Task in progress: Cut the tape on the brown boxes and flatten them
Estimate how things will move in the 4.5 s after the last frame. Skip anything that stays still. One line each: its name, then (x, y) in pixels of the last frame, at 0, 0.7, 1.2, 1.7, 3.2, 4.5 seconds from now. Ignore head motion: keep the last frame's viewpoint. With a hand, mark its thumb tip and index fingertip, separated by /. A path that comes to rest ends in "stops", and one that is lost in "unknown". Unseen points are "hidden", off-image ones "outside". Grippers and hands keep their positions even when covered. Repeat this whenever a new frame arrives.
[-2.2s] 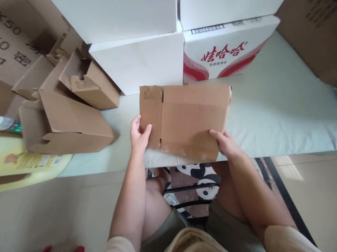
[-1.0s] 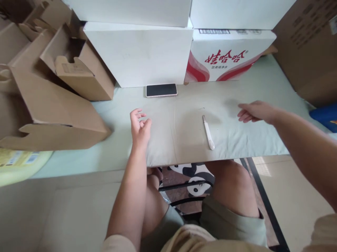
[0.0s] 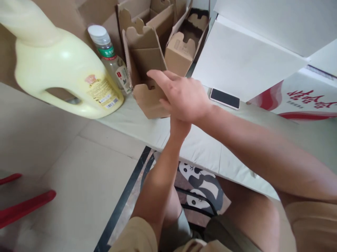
brown cardboard box with taped seam: (146, 70) (244, 139) (256, 140) (241, 140) stops
left hand: (190, 107)/(188, 110) (187, 110)/(190, 100) (240, 121)/(235, 130) (234, 114)/(227, 117) (232, 115)/(233, 112) (232, 115)/(232, 114)
right hand: (165, 98)/(152, 83) (296, 154)/(296, 143) (279, 148)/(287, 136) (277, 153)/(288, 141) (283, 166)/(269, 150) (284, 164)/(271, 152)

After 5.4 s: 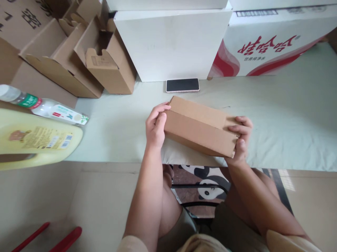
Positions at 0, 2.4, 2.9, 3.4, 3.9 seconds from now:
brown cardboard box with taped seam: (200, 127) (214, 115) (202, 118) (199, 142) (195, 143)
white utility knife: hidden hidden hidden (241, 132) (231, 134)
left hand: (165, 112)/(170, 109) (176, 118)/(178, 110) (172, 112)/(181, 120) (174, 115)/(173, 102) (174, 115)/(173, 108)

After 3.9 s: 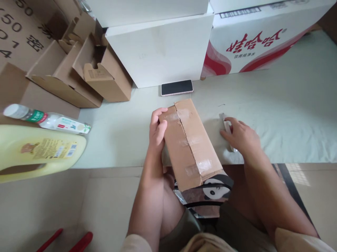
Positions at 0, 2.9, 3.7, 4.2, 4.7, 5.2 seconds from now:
brown cardboard box with taped seam: (190, 143) (198, 145) stops
white utility knife: (228, 132) (227, 162) (226, 163) stops
left hand: (166, 119)/(166, 111) (175, 123)/(177, 114) stops
right hand: (224, 130)/(225, 120) (210, 152)/(207, 146) stops

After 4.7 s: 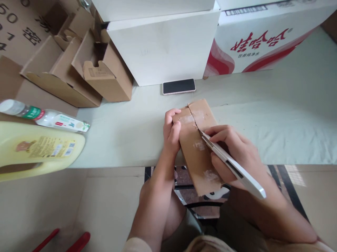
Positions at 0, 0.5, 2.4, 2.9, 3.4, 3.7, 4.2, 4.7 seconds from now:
brown cardboard box with taped seam: (201, 145) (201, 145) hidden hidden (201, 145) (203, 143) (208, 139) (208, 137)
white utility knife: (233, 164) (232, 164) (252, 182) (268, 194) (286, 208) (324, 209) hidden outside
right hand: (214, 154)/(211, 146) (214, 155)/(212, 147) (223, 162)/(218, 162) unknown

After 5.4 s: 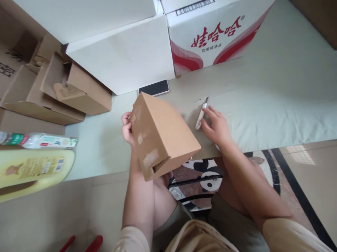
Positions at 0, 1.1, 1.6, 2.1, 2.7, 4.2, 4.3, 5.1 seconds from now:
brown cardboard box with taped seam: hidden (179, 126) (178, 126) (180, 125) (179, 125) (184, 105) (182, 105) (163, 90)
white utility knife: (202, 114) (204, 106) (204, 106) (204, 106) (204, 106) hidden hidden (222, 105)
right hand: (202, 120)/(198, 112) (194, 126)/(197, 109) (194, 124)/(195, 111) (206, 119)/(203, 112) (199, 123)/(197, 111) (208, 116)/(211, 103) (209, 116)/(211, 105) (221, 113)/(224, 106)

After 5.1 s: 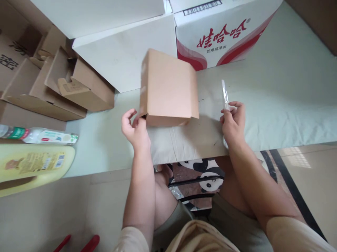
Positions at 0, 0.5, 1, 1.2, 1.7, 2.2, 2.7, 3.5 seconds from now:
brown cardboard box with taped seam: (168, 88) (182, 89) (188, 94) (187, 92) (188, 92) (188, 94) (186, 91) (182, 90)
white utility knife: (226, 105) (220, 104) (213, 104) (205, 118) (206, 129) (202, 140) (193, 153) (202, 159)
left hand: (143, 117)/(135, 111) (161, 125)/(164, 122) (171, 127)/(175, 125) (169, 126)/(172, 123) (175, 124)/(176, 125) (180, 125)/(180, 127) (173, 126)/(174, 126) (165, 126)/(167, 123)
right hand: (224, 112)/(227, 106) (216, 118)/(217, 105) (211, 116)/(211, 105) (207, 121)/(203, 108) (201, 130)/(195, 129) (195, 134)/(193, 138) (184, 148)/(183, 153) (194, 153)/(196, 161)

